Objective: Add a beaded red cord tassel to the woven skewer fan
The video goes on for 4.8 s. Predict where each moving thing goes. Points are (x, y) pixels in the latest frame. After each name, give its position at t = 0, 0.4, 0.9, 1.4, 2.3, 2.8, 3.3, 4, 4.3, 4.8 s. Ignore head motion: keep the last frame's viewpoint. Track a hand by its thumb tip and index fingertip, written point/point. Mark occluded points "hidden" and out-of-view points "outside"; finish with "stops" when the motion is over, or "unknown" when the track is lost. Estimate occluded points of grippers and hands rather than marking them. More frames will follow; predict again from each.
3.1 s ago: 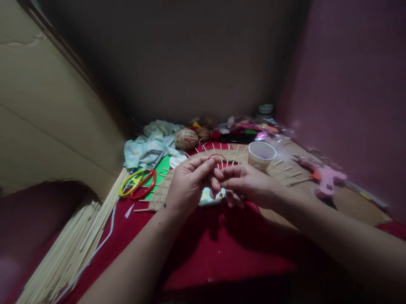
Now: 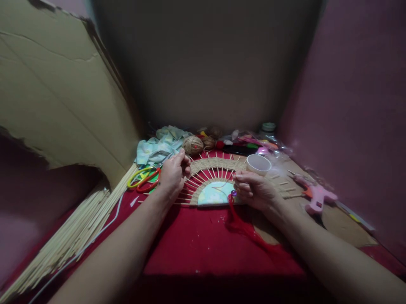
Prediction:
beaded red cord tassel: (233, 196) (231, 201) (230, 202) (225, 195) (201, 173) (217, 187) (218, 195) (211, 191) (216, 185) (218, 191)
left hand: (188, 150)/(187, 160) (228, 181)/(231, 167) (224, 175)/(222, 181) (209, 162)/(208, 165) (180, 146)/(175, 148) (200, 156)/(195, 159) (209, 168)/(205, 172) (209, 163)/(205, 167) (206, 161)/(202, 163) (208, 163)/(204, 166)
right hand: (236, 178)/(239, 180) (234, 182)/(235, 183) (231, 181)/(233, 185) (225, 188)/(215, 189) (228, 200)/(225, 207) (269, 231)/(274, 248) unknown

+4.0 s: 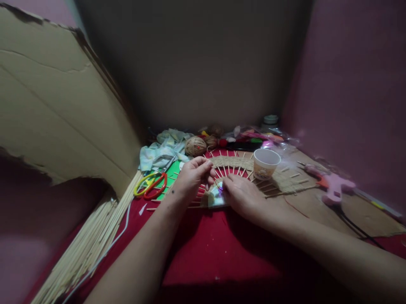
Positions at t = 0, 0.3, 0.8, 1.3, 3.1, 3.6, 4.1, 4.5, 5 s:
beaded red cord tassel: (220, 191) (225, 184) (228, 190) (227, 190) (236, 216) (229, 199) (239, 219) (238, 217) hidden
left hand: (216, 162)/(212, 166) (213, 160)/(209, 163) (215, 162)/(211, 166) (216, 161)/(211, 167) (218, 190)/(220, 193) (209, 165)/(206, 170) (214, 192)/(214, 194) (213, 192)/(215, 194) (198, 182)/(208, 179)
right hand: (226, 189)/(224, 190) (227, 188)/(230, 191) (229, 191)/(229, 199) (229, 196)/(227, 201) unknown

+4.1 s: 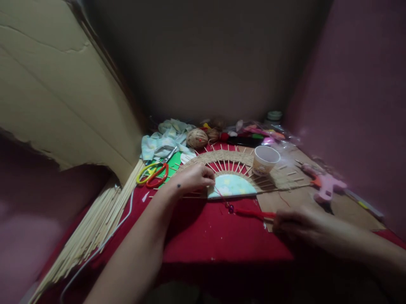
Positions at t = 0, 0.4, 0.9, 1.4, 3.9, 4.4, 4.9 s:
red and yellow scissors: (157, 171) (157, 171) (157, 171) (161, 169) (141, 162) (137, 161) (136, 161)
left hand: (213, 184)/(213, 187) (212, 185)/(213, 187) (198, 175)/(208, 172) (157, 172)/(154, 171) (149, 168)/(142, 161) (142, 170)/(135, 159) (142, 167)/(134, 160)

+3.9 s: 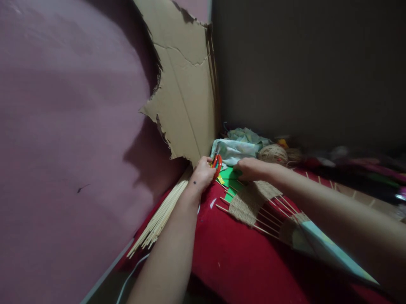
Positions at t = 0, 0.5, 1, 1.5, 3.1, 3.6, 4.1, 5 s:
red and yellow scissors: (216, 163) (212, 161) (212, 161) (212, 160) (212, 163) (219, 166) (283, 176) (296, 184)
small green sheet: (229, 179) (229, 179) (229, 179) (229, 179) (227, 181) (247, 170) (289, 196) (332, 180)
pale blue patterned cloth: (233, 151) (231, 147) (234, 149) (234, 141) (234, 146) stops
left hand: (221, 171)/(215, 161) (214, 170)/(209, 158) (215, 168)/(210, 159) (213, 169)/(209, 158) (215, 169)/(209, 159) (231, 172)/(227, 165) (299, 193)/(273, 166) (311, 191)/(294, 178)
right hand: (241, 178)/(239, 176) (237, 160)/(234, 162) (234, 167)/(233, 163) (246, 155)/(230, 151) (227, 168)/(223, 172) (250, 156)/(247, 158) (292, 174)/(290, 169) (356, 189)/(341, 185)

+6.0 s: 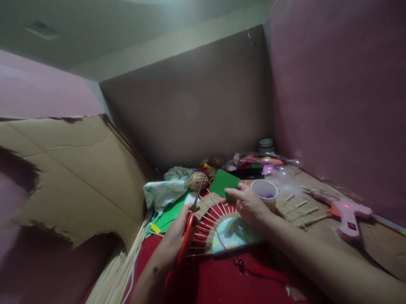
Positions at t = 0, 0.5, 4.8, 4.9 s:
red and yellow scissors: (190, 220) (202, 224) hidden (206, 228)
small green sheet: (225, 185) (225, 187) (225, 203) (225, 205)
narrow green strip: hidden hidden (213, 198) (214, 233)
left hand: (202, 223)/(200, 209) (214, 232)/(214, 206) unknown
right hand: (224, 189)/(226, 187) (224, 190)/(224, 185) (218, 198)/(219, 197) (217, 201)/(219, 200)

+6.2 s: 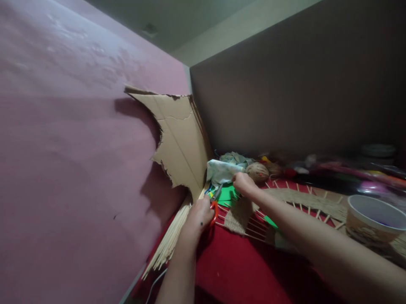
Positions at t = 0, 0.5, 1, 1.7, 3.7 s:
red and yellow scissors: (214, 203) (210, 216) stops
pale blue patterned cloth: (223, 171) (217, 169) (219, 172) (232, 160) (208, 166)
large torn cardboard sheet: (181, 139) (179, 137) (173, 130) (169, 138) (167, 146)
left hand: (212, 210)/(212, 204) (188, 186)/(183, 189) (183, 168)/(185, 181) (181, 169)/(180, 183) (181, 170)/(180, 184)
right hand: (228, 181)/(230, 178) (224, 175)/(219, 157) (223, 173)/(224, 170) (241, 160)/(243, 157) unknown

